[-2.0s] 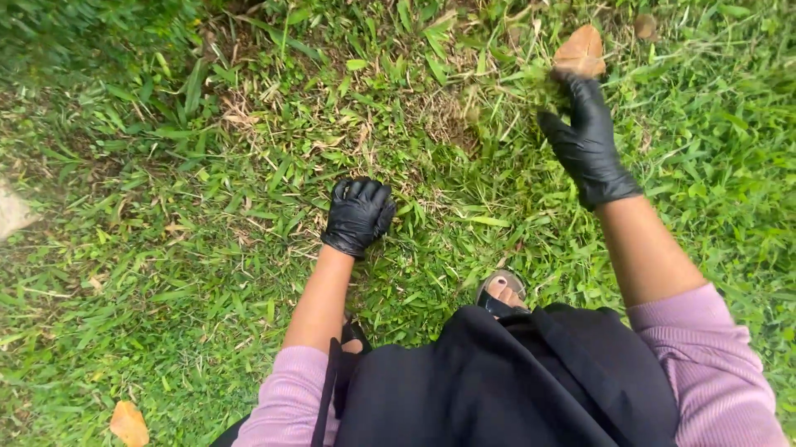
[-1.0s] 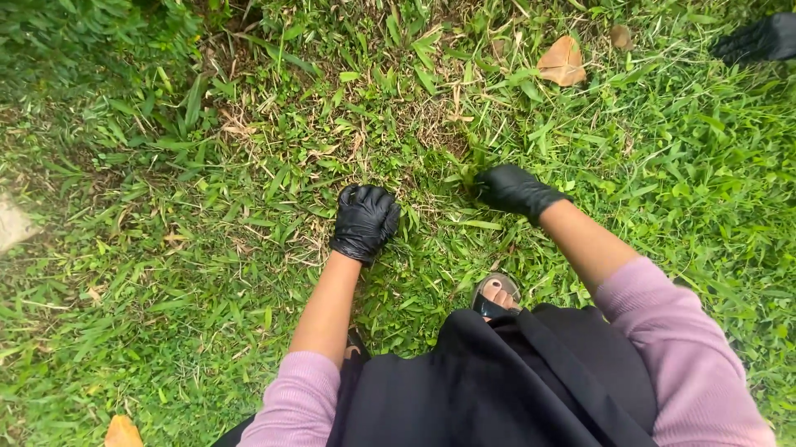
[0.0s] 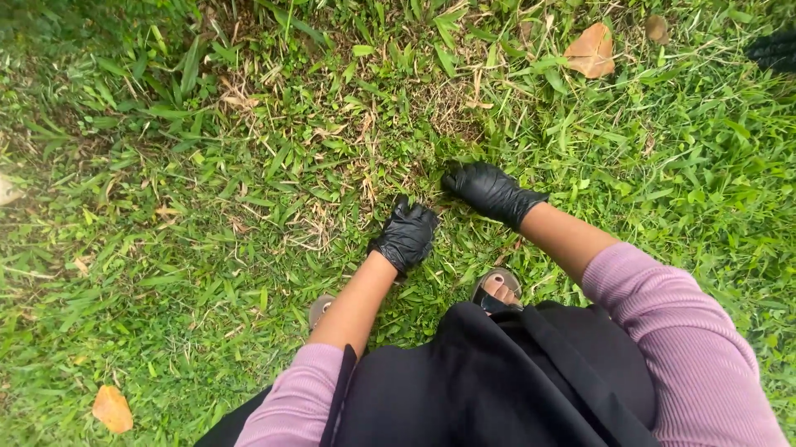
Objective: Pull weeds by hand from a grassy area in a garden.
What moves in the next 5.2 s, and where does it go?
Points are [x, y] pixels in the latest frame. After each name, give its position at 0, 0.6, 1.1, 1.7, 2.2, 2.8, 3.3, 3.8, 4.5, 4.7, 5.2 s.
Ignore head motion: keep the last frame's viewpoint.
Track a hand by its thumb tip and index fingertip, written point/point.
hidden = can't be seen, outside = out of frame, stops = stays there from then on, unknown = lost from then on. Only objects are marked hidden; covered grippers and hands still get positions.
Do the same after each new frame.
small green weed tuft: [448, 174] [468, 200] hidden hidden hidden hidden hidden hidden hidden hidden hidden
left hand: [430, 236]/[436, 215] [430, 236]/[438, 215] [451, 241]/[459, 221] [439, 233]/[444, 214] [409, 183]/[416, 160] [397, 209]/[388, 202] [404, 209]/[407, 195] [398, 223]/[387, 204] [400, 230]/[400, 210] [399, 227]/[403, 203] [398, 242]/[406, 216]
right hand: [454, 196]/[446, 179] [478, 200]/[471, 198] [511, 215]/[530, 191] [528, 168]/[542, 173] [453, 240]/[472, 217] [503, 182]/[499, 181] [429, 230]/[414, 203] [415, 218]/[408, 201] [422, 205]/[431, 204] [428, 234]/[439, 226] [422, 229]/[421, 225]

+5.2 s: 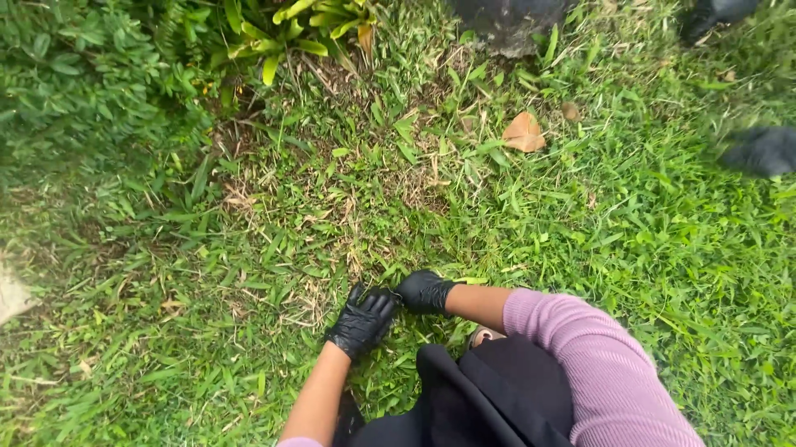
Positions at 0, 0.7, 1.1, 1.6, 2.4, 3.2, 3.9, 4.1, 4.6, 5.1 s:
small weed with roots: [398, 293] [438, 262] [458, 201] hidden hidden hidden hidden hidden hidden hidden
clump of dry weeds with roots: hidden hidden hidden hidden [312, 234] [333, 216] hidden hidden hidden hidden
left hand: [388, 322]/[392, 296] [393, 324]/[394, 303] [339, 274]/[342, 255] [224, 326]/[223, 315] [211, 309]/[209, 305] [210, 318]/[206, 307] [341, 237]/[346, 211] [341, 237]/[348, 211] [234, 256]/[258, 239] [234, 287]/[232, 260]
right hand: [409, 306]/[408, 303] [437, 265]/[424, 251] [448, 191]/[440, 171] [295, 204]/[310, 201] [314, 242]/[320, 235] [340, 237]/[341, 233] [326, 267]/[322, 244] [337, 263]/[331, 250] [340, 255]/[328, 239] [286, 248]/[293, 247]

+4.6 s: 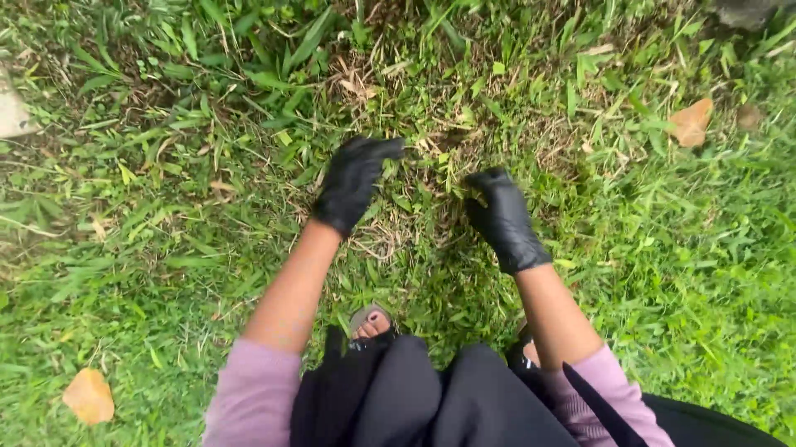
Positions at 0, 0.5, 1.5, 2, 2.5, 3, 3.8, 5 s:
left hand: [383, 159]/[404, 148] [335, 182]/[345, 152] [347, 200]/[355, 171] [303, 216]/[302, 183] [330, 249]/[319, 221] [339, 228]/[322, 208] [336, 232]/[328, 208] [330, 211]/[324, 200]
right hand: [468, 202]/[465, 179] [389, 159]/[394, 161] [370, 163]/[380, 173] [376, 248]/[368, 223] [364, 210]/[358, 201] [376, 197]/[379, 158] [413, 193]/[410, 185] [362, 215]/[373, 171]

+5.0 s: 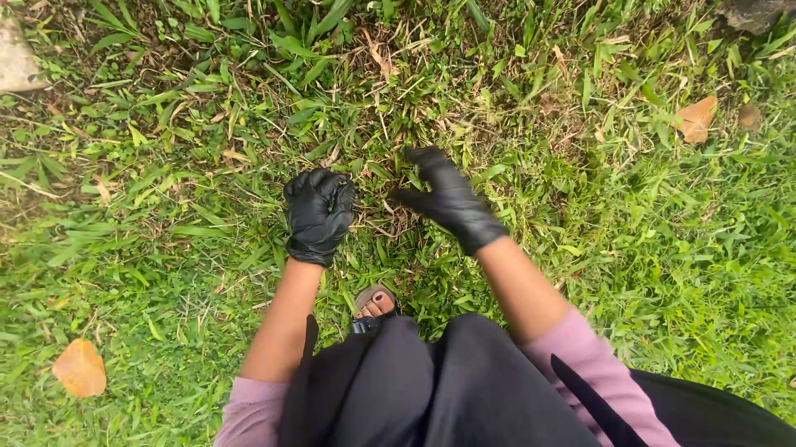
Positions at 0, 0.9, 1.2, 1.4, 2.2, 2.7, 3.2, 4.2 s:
left hand: [354, 192]/[348, 180] [357, 205]/[354, 175] [359, 212]/[361, 203] [356, 205]/[349, 207] [560, 257]/[582, 244] [533, 223]/[547, 214] [522, 249]/[512, 231] [433, 247]/[432, 237]
right hand: [388, 197]/[400, 150] [500, 127]/[528, 95] [561, 127]/[637, 78] [468, 176]/[467, 175] [478, 233]/[475, 217] [535, 282]/[530, 264] [626, 266]/[638, 260] [585, 255]/[602, 227]

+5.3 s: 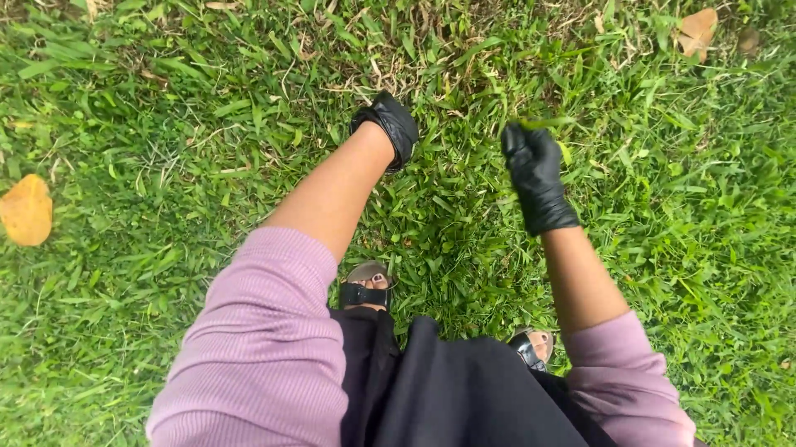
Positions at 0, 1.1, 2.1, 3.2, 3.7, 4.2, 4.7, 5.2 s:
left hand: [400, 152]/[395, 141] [411, 137]/[415, 127] [396, 215]/[400, 200] [399, 215]/[402, 198] [400, 211]/[405, 194] stops
right hand: [509, 130]/[506, 121] [474, 212]/[466, 203] [476, 179]/[475, 176] [565, 145]/[609, 124] [463, 200]/[474, 209] [467, 179]/[494, 148] [512, 182]/[511, 163] [457, 161]/[486, 179]

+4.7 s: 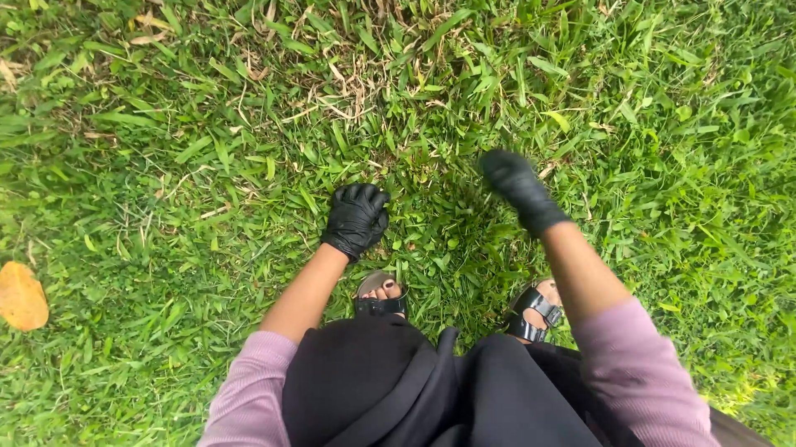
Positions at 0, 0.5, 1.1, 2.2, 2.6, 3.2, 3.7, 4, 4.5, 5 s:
right hand: [489, 172]/[485, 152] [427, 164]/[462, 173] [434, 181]/[436, 176] [388, 130]/[401, 134] [577, 62]/[571, 96] [426, 120]/[441, 123] [499, 138]/[513, 99] [457, 138]/[474, 107] [445, 159]/[446, 166] [508, 92]/[552, 52]

